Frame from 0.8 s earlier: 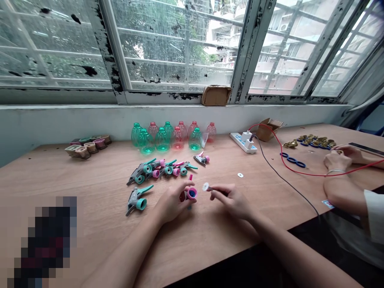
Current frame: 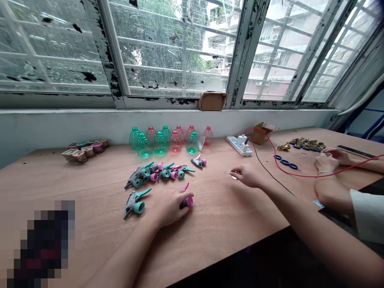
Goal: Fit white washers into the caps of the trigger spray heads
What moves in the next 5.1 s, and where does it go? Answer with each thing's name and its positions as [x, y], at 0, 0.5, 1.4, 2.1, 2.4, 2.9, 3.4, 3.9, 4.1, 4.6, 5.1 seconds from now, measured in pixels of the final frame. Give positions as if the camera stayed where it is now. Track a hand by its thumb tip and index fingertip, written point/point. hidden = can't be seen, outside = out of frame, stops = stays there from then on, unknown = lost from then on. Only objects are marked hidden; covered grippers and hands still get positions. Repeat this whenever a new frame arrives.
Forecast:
pink and grey trigger spray head: [187, 201] [170, 207] [138, 220] [132, 218] stops
pink and grey trigger spray head: [199, 162] [199, 162] [212, 172] [199, 196] [192, 197] [195, 200] stops
metal tweezers: [231, 173] hidden hidden hidden [203, 190] [205, 201] [208, 203] [206, 203] [206, 201] [206, 201] [232, 183]
white washer: hidden hidden hidden hidden [195, 199] [198, 202] [198, 204] [197, 202] [197, 200] [199, 201] [226, 182]
left hand: [187, 207]/[192, 199] [161, 205]/[160, 208] [146, 214]/[147, 197] [196, 207]/[203, 196] [194, 205]/[199, 197] [195, 206]/[203, 201] [198, 207]/[204, 206] [197, 207]/[200, 204] [197, 207]/[201, 200] stops
right hand: [232, 174]/[231, 177] [204, 163]/[201, 158] [212, 175]/[210, 174] [199, 207]/[199, 195] [209, 193]/[203, 195] [216, 200]/[215, 208] [211, 203]/[217, 212] [210, 203]/[207, 207] [210, 202]/[207, 209] [208, 203]/[204, 209] [234, 186]/[231, 186]

